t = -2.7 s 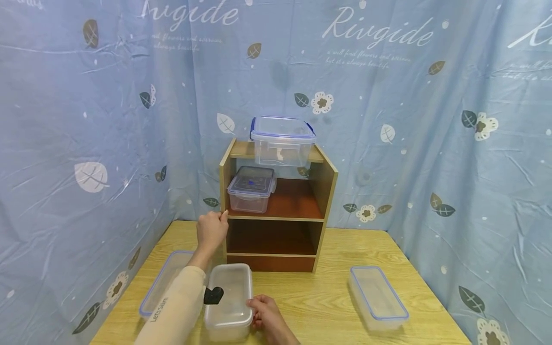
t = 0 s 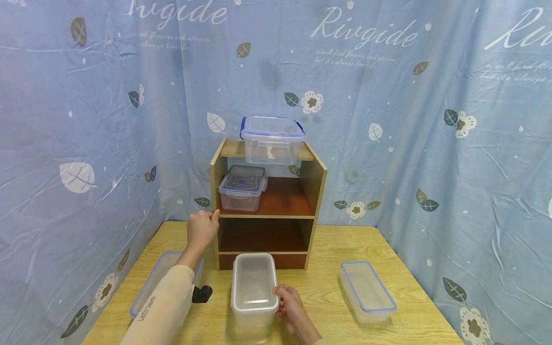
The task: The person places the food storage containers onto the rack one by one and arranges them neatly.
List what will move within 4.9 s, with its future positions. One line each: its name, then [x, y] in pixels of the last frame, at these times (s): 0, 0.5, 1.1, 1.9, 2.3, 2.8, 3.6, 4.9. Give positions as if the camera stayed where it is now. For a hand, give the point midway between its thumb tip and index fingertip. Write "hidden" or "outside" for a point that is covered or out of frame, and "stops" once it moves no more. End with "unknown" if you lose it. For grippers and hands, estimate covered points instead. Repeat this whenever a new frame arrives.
clear container with white-rimmed lid: [255, 289] [260, 275] [275, 256] [285, 226] [284, 219] [288, 210] [287, 202] [289, 190]
right hand: [275, 293] [281, 281] [295, 264] [304, 234] [305, 224] [311, 210] [294, 223] [279, 220]

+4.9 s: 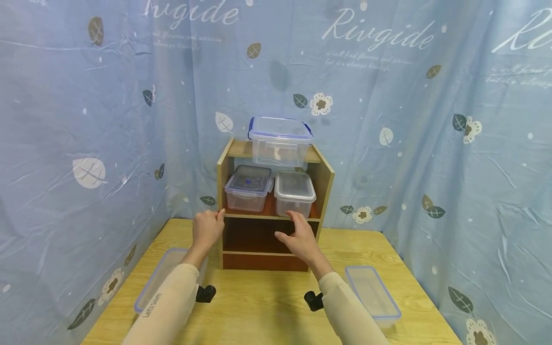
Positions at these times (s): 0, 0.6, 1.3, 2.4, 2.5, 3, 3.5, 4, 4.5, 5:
narrow clear container with blue-rimmed lid: [373, 295] [373, 295] [373, 295] [373, 295] [373, 295] [373, 295] [368, 298] [362, 298] [358, 298] [348, 294]
right hand: [282, 223] [282, 223] [308, 236] [379, 281] [387, 284] [404, 303] [401, 304] [382, 304] [377, 306] [367, 302]

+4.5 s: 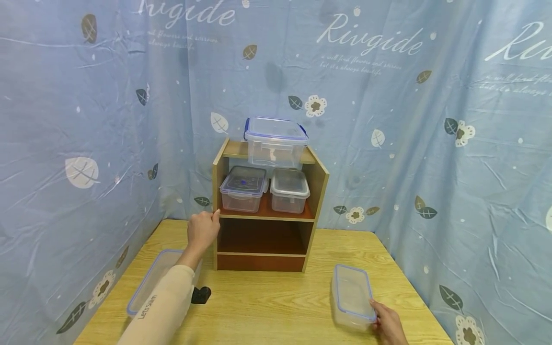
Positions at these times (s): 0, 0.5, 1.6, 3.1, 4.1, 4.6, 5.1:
narrow clear container with blue-rimmed lid: [353, 296] [343, 293] [315, 286] [273, 254] [267, 241] [261, 238] [253, 235]
right hand: [371, 305] [361, 300] [333, 290] [290, 262] [283, 253] [275, 250] [268, 246]

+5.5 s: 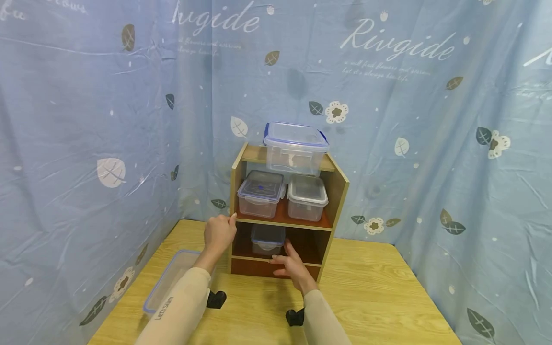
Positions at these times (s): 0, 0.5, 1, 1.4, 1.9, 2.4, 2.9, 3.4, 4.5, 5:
large clear container with blue-rimmed lid: [176, 284] [176, 284] [176, 284] [176, 284] [176, 284] [179, 282] [192, 287] [211, 295] [240, 304] [270, 292]
right hand: [282, 249] [279, 247] [287, 264] [254, 296] [219, 295] [220, 290] [224, 292] [232, 294] [262, 301] [290, 290]

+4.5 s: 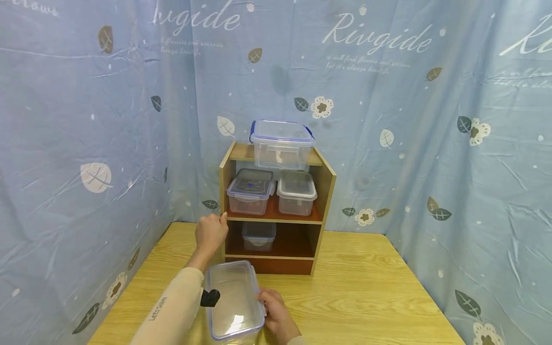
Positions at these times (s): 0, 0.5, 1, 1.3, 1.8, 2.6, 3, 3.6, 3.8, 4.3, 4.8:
large clear container with blue-rimmed lid: [235, 303] [264, 289] [284, 279] [293, 276] [296, 266] [292, 256] [293, 251] [292, 250] [292, 249] [294, 246] [292, 242]
right hand: [257, 299] [284, 286] [305, 277] [313, 275] [317, 267] [314, 254] [318, 248] [313, 253] [306, 257] [308, 258] [300, 258]

